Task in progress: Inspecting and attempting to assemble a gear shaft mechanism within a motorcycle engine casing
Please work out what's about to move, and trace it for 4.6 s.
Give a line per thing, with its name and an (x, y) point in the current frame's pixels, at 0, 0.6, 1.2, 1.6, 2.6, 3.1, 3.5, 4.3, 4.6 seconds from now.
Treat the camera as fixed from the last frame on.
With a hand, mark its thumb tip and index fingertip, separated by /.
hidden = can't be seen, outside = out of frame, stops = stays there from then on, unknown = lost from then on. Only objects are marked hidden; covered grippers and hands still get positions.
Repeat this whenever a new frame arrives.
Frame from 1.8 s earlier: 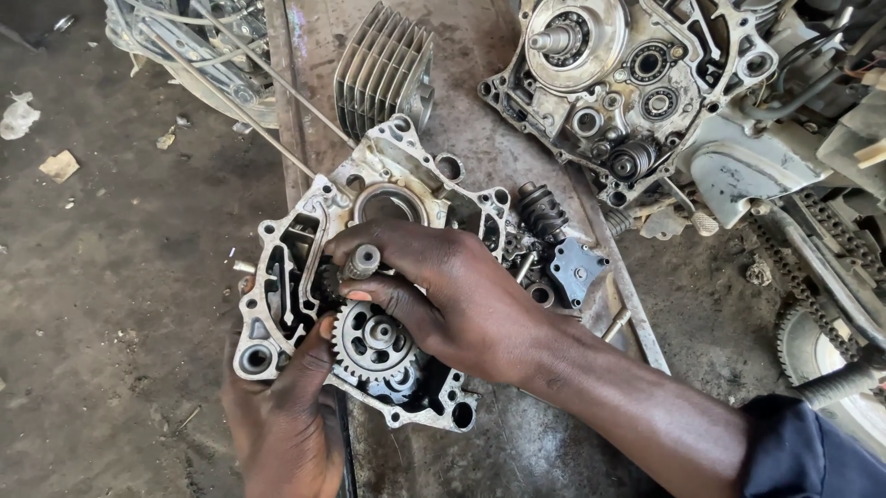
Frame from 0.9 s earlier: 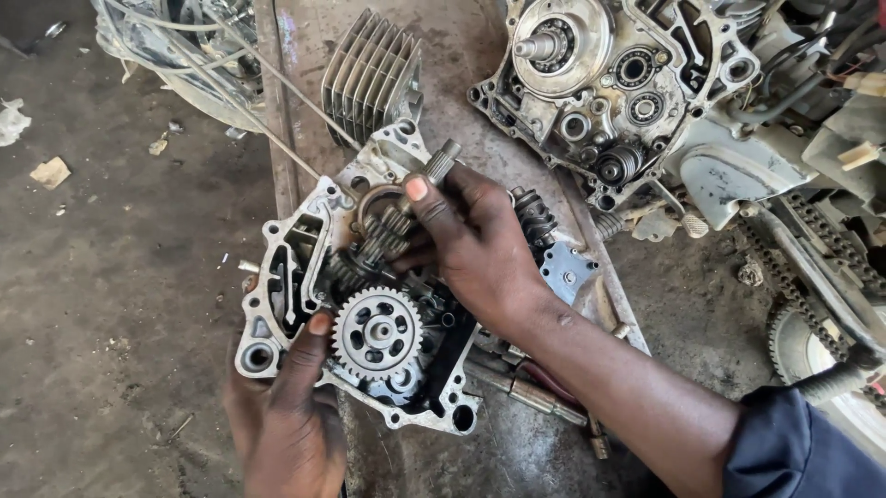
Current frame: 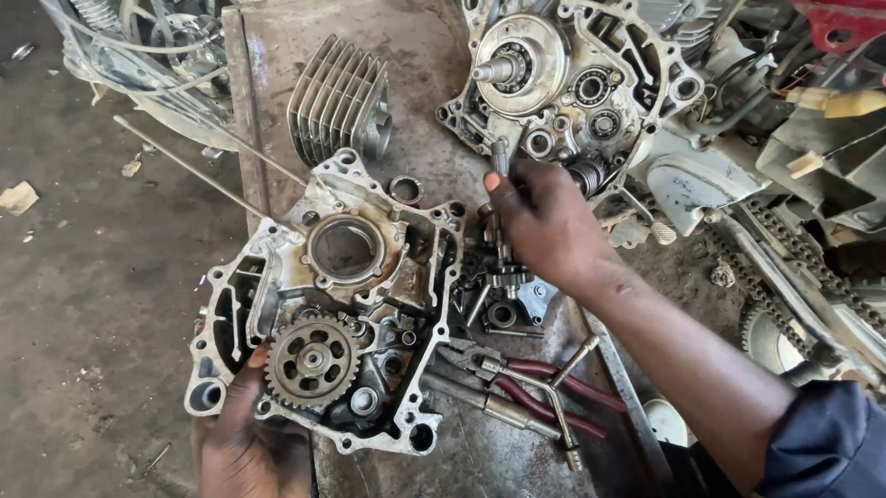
splined shaft with small gears: (504, 228) (461, 274) (451, 284) stops
gear shaft with large perforated gear: (313, 361) (313, 361) (313, 361) (252, 390) (274, 381) (278, 383) (276, 382) (269, 387) (268, 379)
left hand: (266, 351)/(238, 312) (255, 360)/(235, 328) (259, 360)/(235, 336) (256, 354)/(227, 335) (262, 353)/(240, 313) (262, 348)/(239, 320) (262, 348)/(253, 320) (264, 347)/(240, 310) (261, 352)/(240, 313)
right hand: (488, 184)/(510, 166) (469, 227)/(484, 253) (361, 310)/(358, 292) (288, 361)/(289, 348) (268, 380)/(296, 320) (273, 373)/(320, 335) (284, 375)/(321, 323) (294, 376)/(320, 321) (293, 354)/(318, 311)

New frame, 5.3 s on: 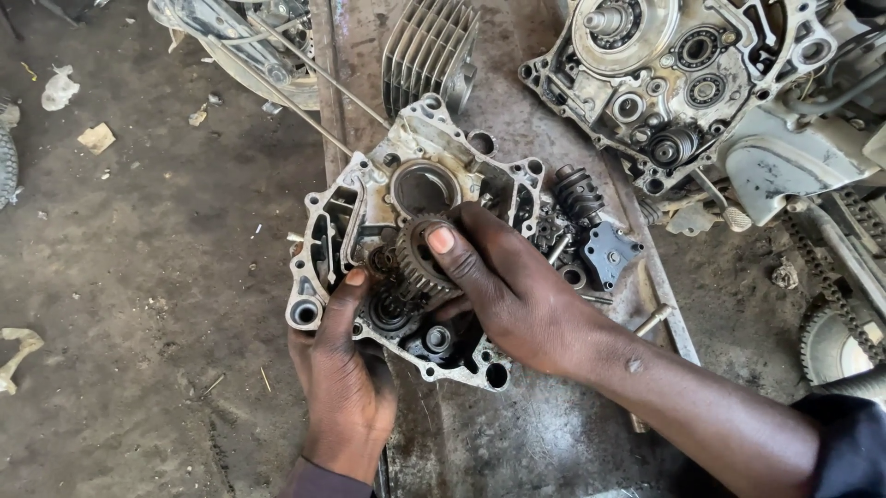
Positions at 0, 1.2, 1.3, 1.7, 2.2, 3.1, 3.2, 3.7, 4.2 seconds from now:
gear shaft with large perforated gear: (426, 263) (471, 229) (484, 210) (500, 201) (499, 199) (494, 201) stops
left hand: (365, 272)/(342, 248) (353, 273)/(333, 251) (360, 271)/(339, 256) (364, 281)/(324, 289) (422, 326)/(411, 293) (388, 332)/(405, 313) (382, 326)/(404, 321) (408, 289)/(418, 282) (404, 223)/(435, 220)
right hand: (433, 234)/(416, 252) (531, 182)/(469, 193) (543, 175)/(488, 182) (575, 161)/(547, 153) (580, 161)/(566, 154) (574, 163)/(554, 168) (577, 162)/(555, 166) (577, 159)/(531, 161) (564, 166)/(493, 185)

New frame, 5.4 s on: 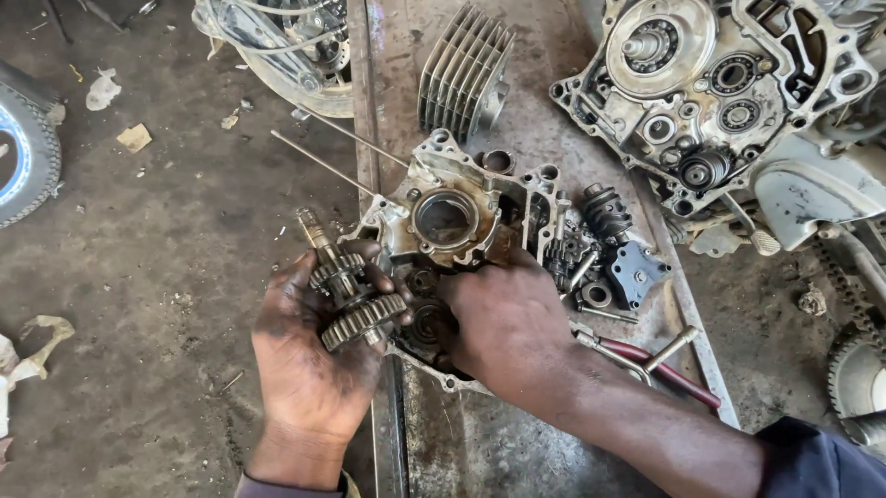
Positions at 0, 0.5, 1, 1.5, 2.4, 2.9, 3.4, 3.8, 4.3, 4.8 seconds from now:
gear shaft with large perforated gear: (346, 288) (369, 293) (389, 291) (384, 285) (478, 329) (475, 324) (484, 328) (492, 326) (479, 323) (481, 329)
medium loose steel gear: (429, 326) (434, 319) (441, 319) (449, 318) (531, 222) (487, 279) (489, 289) (507, 293) (485, 289) (478, 309)
left hand: (309, 258)/(365, 249) (336, 272)/(373, 269) (365, 269)/(389, 260) (339, 277)/(375, 262) (456, 294)/(484, 287) (434, 274)/(473, 240) (444, 281)/(451, 240) (449, 282)/(455, 242) (435, 274)/(445, 243) (438, 274)/(464, 248)
right hand: (460, 334)/(463, 329) (441, 333)/(440, 318) (454, 348)/(450, 306) (439, 346)/(447, 314) (531, 244)/(532, 211) (505, 316)/(509, 280) (524, 329)/(526, 262) (497, 337)/(474, 270) (512, 319)/(484, 288) (494, 345)/(503, 313)

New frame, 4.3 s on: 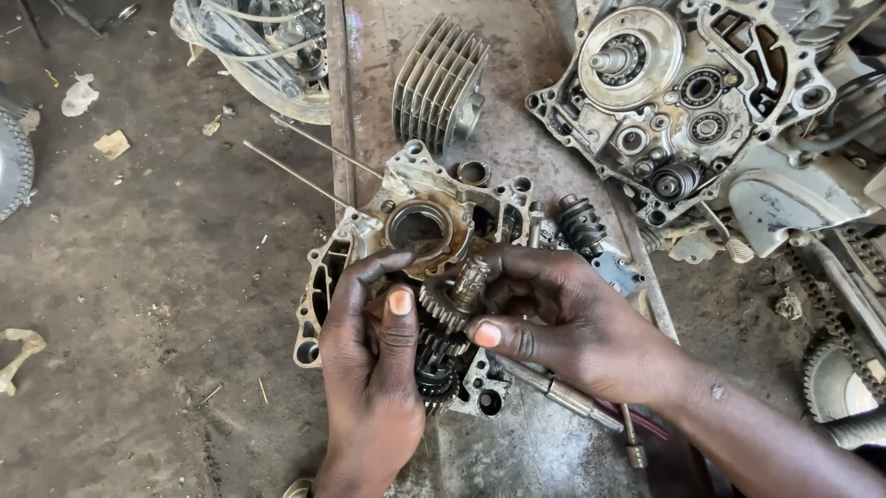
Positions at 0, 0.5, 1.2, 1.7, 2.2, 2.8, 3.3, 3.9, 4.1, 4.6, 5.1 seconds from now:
gear shaft with large perforated gear: (443, 340) (444, 347) (396, 316) (372, 317) (390, 319) (448, 362) (439, 349) (442, 349) (441, 351) (442, 361) (445, 365)
medium loose steel gear: (450, 306) (444, 325) (395, 286) (365, 280) (388, 290) (459, 345) (447, 332) (452, 336) (451, 337) (454, 346) (459, 351)
small steel bushing ring: hidden hidden hidden (424, 320) (449, 292) (479, 276) (450, 310) (455, 314) (454, 315) (455, 323) (462, 332)
left hand: (397, 291)/(411, 258) (398, 293)/(429, 264) (349, 269)/(396, 263) (319, 270)/(414, 237) (344, 282)/(373, 274) (421, 308)/(453, 279) (413, 300)/(431, 268) (419, 298)/(421, 277) (425, 299)/(417, 275) (430, 305)/(423, 282) (439, 309)/(429, 282)
right hand: (474, 337)/(450, 304) (458, 363)/(469, 329) (474, 329)/(445, 294) (444, 347)/(424, 329) (465, 313)/(465, 313) (480, 298)/(458, 269) (467, 301)/(458, 306) (463, 319)/(439, 301) (462, 323)/(429, 293) (468, 334)/(433, 307) (470, 340)/(442, 317)

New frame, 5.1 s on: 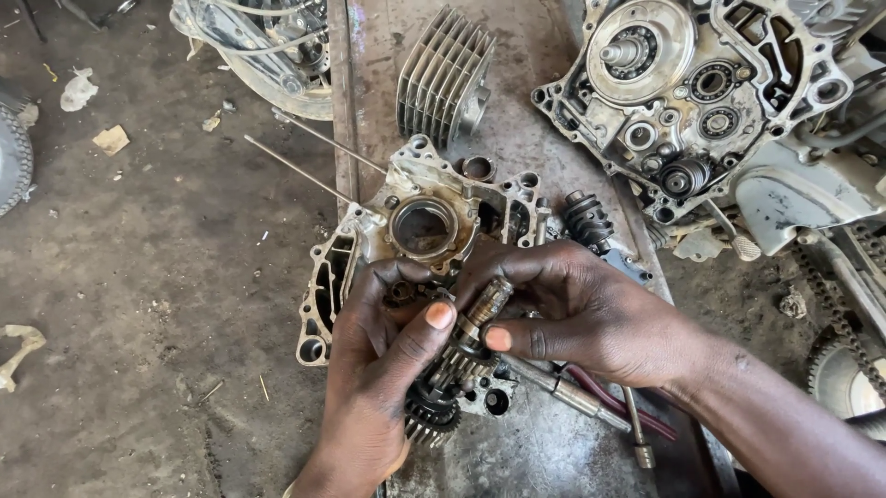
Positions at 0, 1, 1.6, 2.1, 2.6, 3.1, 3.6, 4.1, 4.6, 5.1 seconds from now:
gear shaft with large perforated gear: (453, 365) (450, 363) (382, 291) (434, 296) (491, 226) (496, 228) (499, 224) (495, 230) (486, 244) (471, 248)
medium loose steel gear: (467, 350) (464, 346) (378, 255) (424, 264) (464, 209) (470, 211) (466, 211) (464, 218) (452, 231) (439, 256)
small dark gear: hidden hidden hidden hidden hidden hidden hidden (373, 296) (311, 281) (334, 296)
left hand: (446, 307)/(435, 279) (441, 303)/(438, 264) (321, 283)/(349, 254) (381, 296)/(414, 251) (397, 315)/(398, 271) (387, 339)/(400, 313) (288, 241)/(314, 231) (403, 291)/(405, 284) (363, 250)/(363, 238) (396, 265)/(396, 241)
right hand: (479, 339)/(449, 316) (476, 349)/(451, 317) (437, 404)/(414, 233) (447, 377)/(431, 245) (514, 251)/(527, 188) (509, 248)/(500, 204) (518, 238)/(517, 189) (510, 245)/(506, 202) (492, 258)/(472, 217) (512, 231)/(465, 237)

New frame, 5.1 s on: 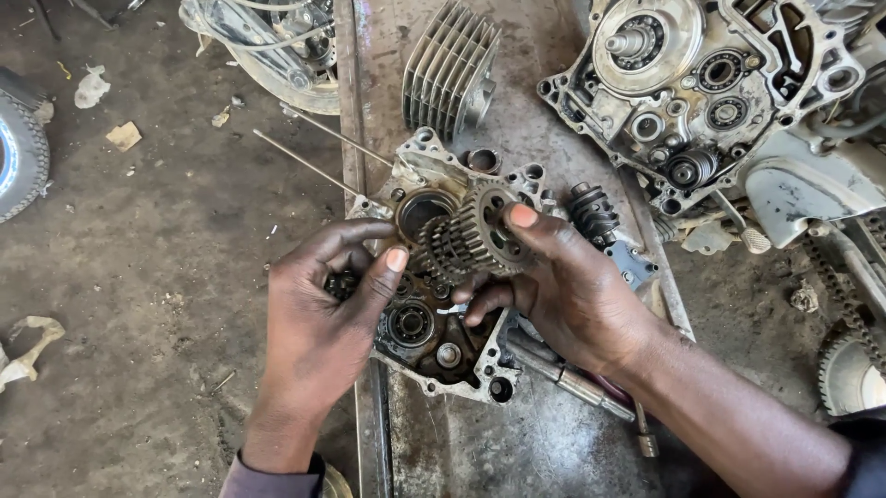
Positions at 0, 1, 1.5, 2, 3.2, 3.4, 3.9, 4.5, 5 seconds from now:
gear shaft with large perforated gear: (475, 238) (488, 205) (501, 200) (503, 201) (409, 298) (398, 302) (406, 305) (406, 305) hidden
medium loose steel gear: (443, 246) (461, 218) (474, 211) (475, 214) (396, 273) (388, 274) (401, 276) hidden hidden
thin steel washer: hidden hidden hidden hidden (308, 259) (319, 259) (353, 244) (384, 243) (462, 272)
left hand: (401, 255)/(401, 231) (371, 295)/(381, 290) (371, 266)/(380, 303) (380, 259)/(394, 303) (320, 272)/(311, 261) (327, 267)/(322, 263) (360, 257)/(355, 253) (392, 268)/(388, 251) (471, 284)/(463, 257)
right hand: (515, 220)/(468, 227) (523, 175)/(497, 200) (544, 167)/(503, 204) (544, 171)/(512, 211) (416, 340)/(406, 303) (410, 347)/(400, 312) (457, 335)/(498, 320) (467, 253)/(453, 243) (474, 247)/(472, 254)

